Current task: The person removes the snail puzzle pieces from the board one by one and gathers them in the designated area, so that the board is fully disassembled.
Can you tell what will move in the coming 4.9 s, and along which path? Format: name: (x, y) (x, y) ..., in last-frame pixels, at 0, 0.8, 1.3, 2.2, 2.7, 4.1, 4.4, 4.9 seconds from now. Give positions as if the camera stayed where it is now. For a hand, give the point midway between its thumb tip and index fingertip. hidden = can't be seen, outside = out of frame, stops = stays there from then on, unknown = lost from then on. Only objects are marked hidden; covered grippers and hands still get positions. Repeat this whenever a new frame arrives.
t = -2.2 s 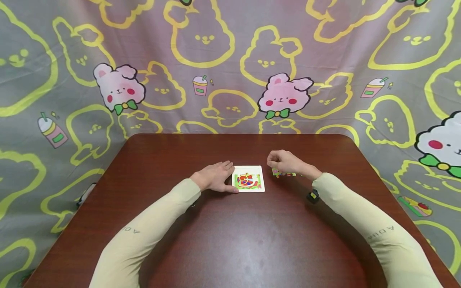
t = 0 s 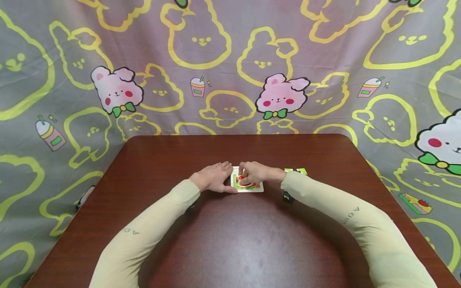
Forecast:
green and red puzzle piece: (238, 179) (237, 180) (238, 179) (246, 174) (256, 172) (275, 181) stops
right hand: (240, 179) (240, 182) (239, 182) (247, 176) (257, 174) (278, 181) stops

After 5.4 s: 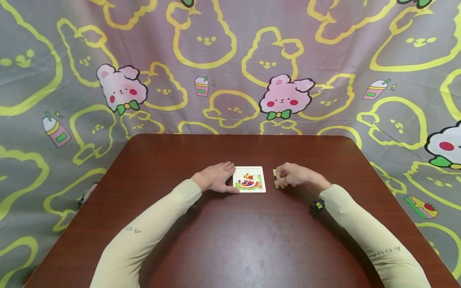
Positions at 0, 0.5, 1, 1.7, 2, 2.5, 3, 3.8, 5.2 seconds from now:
red, yellow and purple puzzle piece: (249, 179) (249, 179) (249, 179) (249, 179) (249, 179) (249, 179) (248, 179) (248, 178) (265, 171)
right hand: (278, 183) (268, 180) (259, 177) (252, 177) (251, 179) (250, 180) (250, 179) (250, 178) (268, 171)

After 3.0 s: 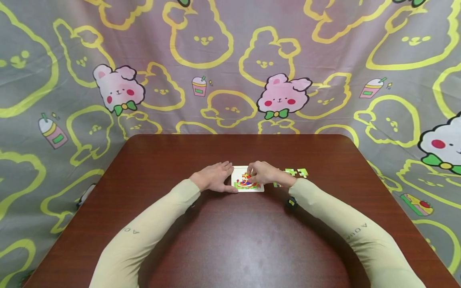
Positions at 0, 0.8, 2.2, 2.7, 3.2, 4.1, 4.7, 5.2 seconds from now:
red, yellow and purple puzzle piece: (246, 178) (247, 177) (263, 171) (276, 171) (288, 175) (293, 182) stops
right hand: (248, 179) (248, 177) (266, 170) (278, 171) (290, 173) (295, 181) (293, 181) (283, 177)

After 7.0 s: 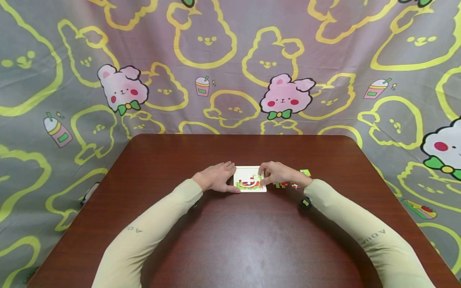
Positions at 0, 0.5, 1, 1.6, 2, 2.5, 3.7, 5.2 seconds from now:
green and white puzzle piece with red spot: (257, 178) (257, 178) (256, 178) (256, 178) (257, 178) (260, 173) (280, 171) (310, 182)
right hand: (260, 180) (259, 180) (260, 179) (257, 180) (257, 181) (259, 176) (282, 174) (308, 183)

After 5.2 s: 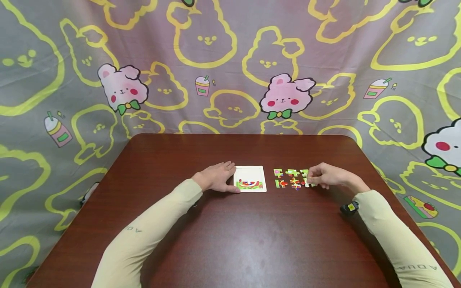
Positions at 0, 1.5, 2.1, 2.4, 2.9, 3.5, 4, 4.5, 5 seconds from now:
right hand: (308, 183) (304, 177) (285, 174) (276, 175) (260, 176) (247, 184) (244, 185) stops

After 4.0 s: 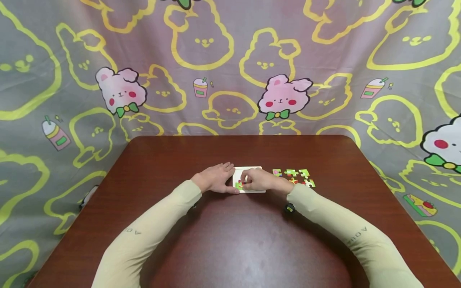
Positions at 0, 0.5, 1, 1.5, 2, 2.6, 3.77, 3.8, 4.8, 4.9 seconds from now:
green corner puzzle piece: (239, 186) (239, 186) (239, 186) (240, 184) (247, 181) (261, 182) (282, 194) stops
right hand: (243, 186) (243, 186) (242, 186) (243, 185) (249, 181) (263, 183) (281, 192) stops

